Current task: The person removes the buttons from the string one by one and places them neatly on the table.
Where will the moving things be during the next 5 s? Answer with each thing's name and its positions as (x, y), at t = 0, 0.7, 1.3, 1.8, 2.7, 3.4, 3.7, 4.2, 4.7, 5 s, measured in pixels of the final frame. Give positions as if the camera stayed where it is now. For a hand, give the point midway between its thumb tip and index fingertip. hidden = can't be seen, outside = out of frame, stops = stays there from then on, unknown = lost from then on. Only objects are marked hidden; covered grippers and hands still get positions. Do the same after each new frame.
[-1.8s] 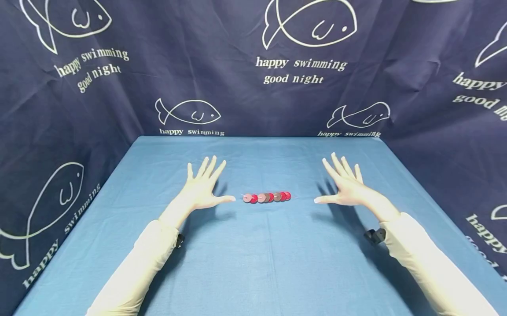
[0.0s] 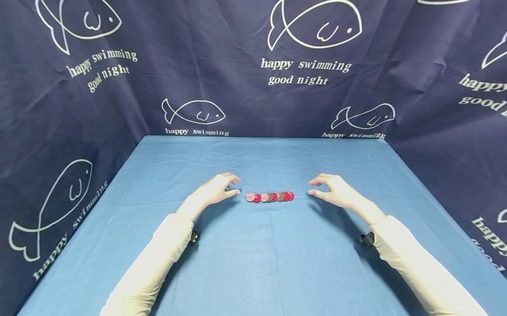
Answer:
left hand: (244, 187) (245, 191) (248, 193) stops
right hand: (315, 188) (309, 188) (302, 188) (300, 188) (295, 195) (293, 198) (293, 198) (294, 197) stops

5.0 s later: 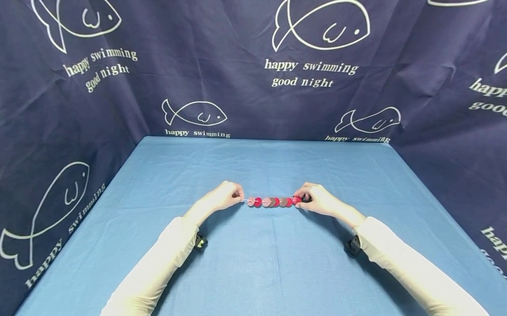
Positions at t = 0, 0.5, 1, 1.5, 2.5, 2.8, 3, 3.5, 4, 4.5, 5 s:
red button: (297, 200) (299, 200) (300, 200) (301, 200) (304, 200) (306, 200) (307, 200) (309, 198) (312, 198) stops
right hand: (301, 202) (303, 201) (303, 201) (305, 201) (308, 201) (310, 201) (311, 201) (313, 199) (317, 200) stops

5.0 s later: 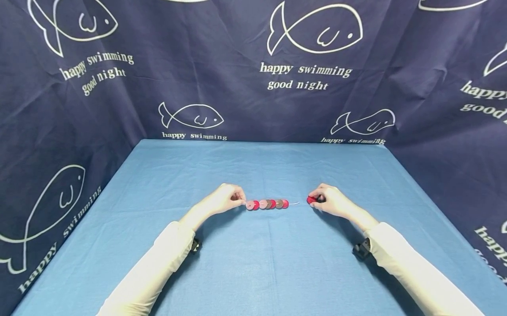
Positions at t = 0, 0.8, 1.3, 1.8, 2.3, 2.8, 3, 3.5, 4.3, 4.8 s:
right hand: (316, 201) (314, 198) (314, 200) (312, 201) (306, 200) (300, 201) (298, 201) (293, 200) (287, 204) (287, 206)

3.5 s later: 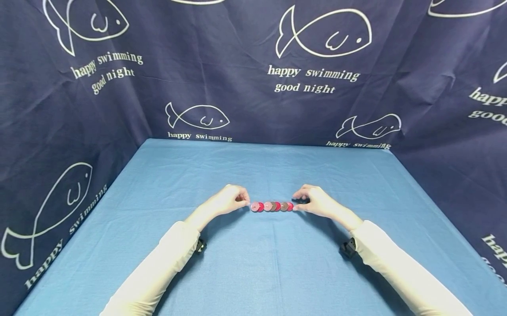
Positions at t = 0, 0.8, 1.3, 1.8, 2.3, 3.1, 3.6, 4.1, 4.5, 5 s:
red button: (291, 206) (290, 206) (290, 206) (290, 206) (291, 206) (294, 204) (297, 203) (299, 204) stops

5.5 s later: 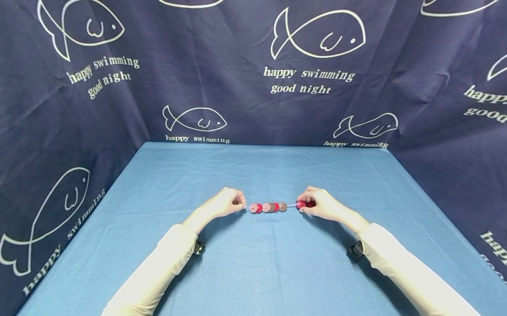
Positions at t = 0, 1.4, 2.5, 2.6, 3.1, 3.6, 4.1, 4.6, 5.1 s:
red button: (301, 205) (305, 204) (313, 202) (314, 202) (317, 203) (320, 204) stops
right hand: (304, 206) (308, 205) (317, 204) (318, 204) (320, 204) (325, 205) stops

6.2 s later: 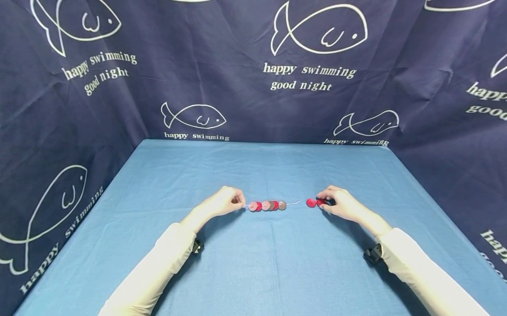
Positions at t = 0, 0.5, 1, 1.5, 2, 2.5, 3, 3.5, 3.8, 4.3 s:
right hand: (325, 202) (321, 196) (312, 195) (301, 195) (292, 197) (288, 200) (286, 204) (285, 207) stops

